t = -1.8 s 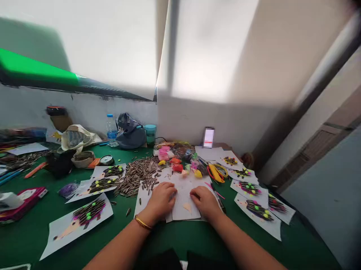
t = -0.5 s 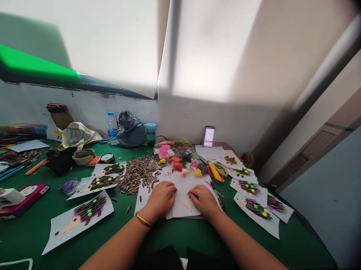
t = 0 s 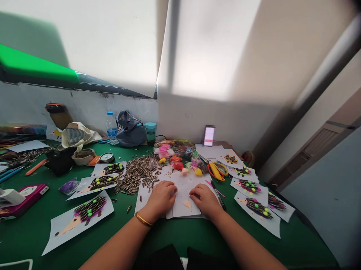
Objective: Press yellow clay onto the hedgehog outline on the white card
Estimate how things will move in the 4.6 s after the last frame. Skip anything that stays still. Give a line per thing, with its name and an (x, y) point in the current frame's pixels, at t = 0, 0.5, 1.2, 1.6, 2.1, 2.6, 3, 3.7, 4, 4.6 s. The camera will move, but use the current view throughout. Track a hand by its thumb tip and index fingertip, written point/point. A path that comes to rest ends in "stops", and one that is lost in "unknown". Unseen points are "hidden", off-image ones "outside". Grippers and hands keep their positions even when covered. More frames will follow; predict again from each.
right hand: (192, 195)/(189, 195) (192, 193)/(190, 195) (191, 194)/(189, 195) (192, 193)/(190, 194) (191, 194)/(189, 195) (197, 196)/(189, 193) (197, 199)/(188, 195) (197, 198)/(188, 194) (198, 197)/(189, 187) (197, 198)/(187, 189)

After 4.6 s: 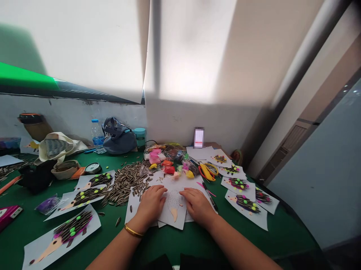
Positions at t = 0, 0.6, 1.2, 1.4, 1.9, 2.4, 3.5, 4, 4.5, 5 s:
left hand: (163, 198)/(167, 191) (173, 213)/(174, 193) (170, 210)/(171, 191) stops

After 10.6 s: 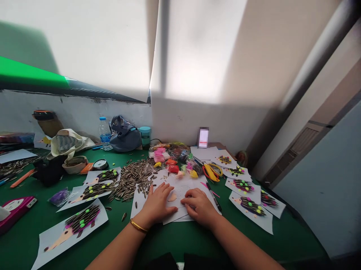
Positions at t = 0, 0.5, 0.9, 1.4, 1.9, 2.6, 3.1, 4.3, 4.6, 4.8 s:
right hand: (187, 205)/(181, 203) (188, 205)/(181, 198) (189, 206)/(181, 196) (189, 204)/(181, 195) (189, 204)/(182, 193) (188, 204)/(181, 200) (188, 204)/(181, 201) (188, 205)/(181, 200) (188, 205)/(181, 201) (188, 205)/(182, 204)

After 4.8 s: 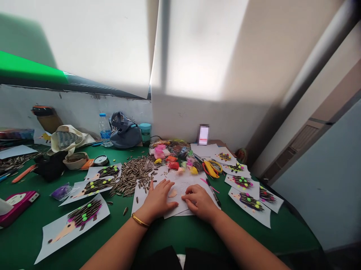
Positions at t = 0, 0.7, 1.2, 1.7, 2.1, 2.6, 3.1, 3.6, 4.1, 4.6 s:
small lump of pale peach clay: (181, 170) (181, 170) (181, 170) (181, 170) (181, 170) (181, 170) (181, 170) (177, 171) (180, 184) (178, 185)
left hand: (175, 204)/(175, 184) (176, 204)/(175, 184) (176, 204)/(175, 183) (176, 206)/(175, 185) (177, 201)/(175, 192) (176, 203)/(178, 189) (176, 197)/(174, 183) (166, 181)/(169, 179) (174, 185)/(172, 180) (175, 186)/(174, 182)
right hand: (188, 200)/(182, 199) (188, 199)/(182, 196) (188, 198)/(182, 194) (191, 194)/(186, 185) (192, 194)/(186, 184) (193, 195)/(186, 184) (189, 185)/(183, 179) (179, 175)/(174, 174) (183, 190)/(177, 183) (183, 190)/(179, 187)

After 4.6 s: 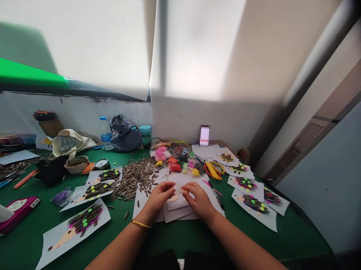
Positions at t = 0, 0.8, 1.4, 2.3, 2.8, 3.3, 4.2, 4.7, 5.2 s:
small lump of pale peach clay: (179, 188) (180, 195) (185, 192) (186, 191) (184, 192) stops
left hand: (177, 189)/(175, 185) (180, 191)/(177, 194) (180, 192)/(179, 190) (176, 190)/(176, 192) (177, 189)/(175, 191) (175, 187)/(174, 191) (180, 191)/(178, 194) (179, 188)/(176, 193) (176, 186)/(175, 189)
right hand: (185, 193)/(181, 189) (182, 196)/(184, 196) (185, 191)/(186, 190) (184, 194)/(183, 186) (183, 195)/(185, 189) (182, 195)/(185, 191) (182, 193)/(181, 197) (179, 197)/(180, 190) (185, 192)/(180, 188)

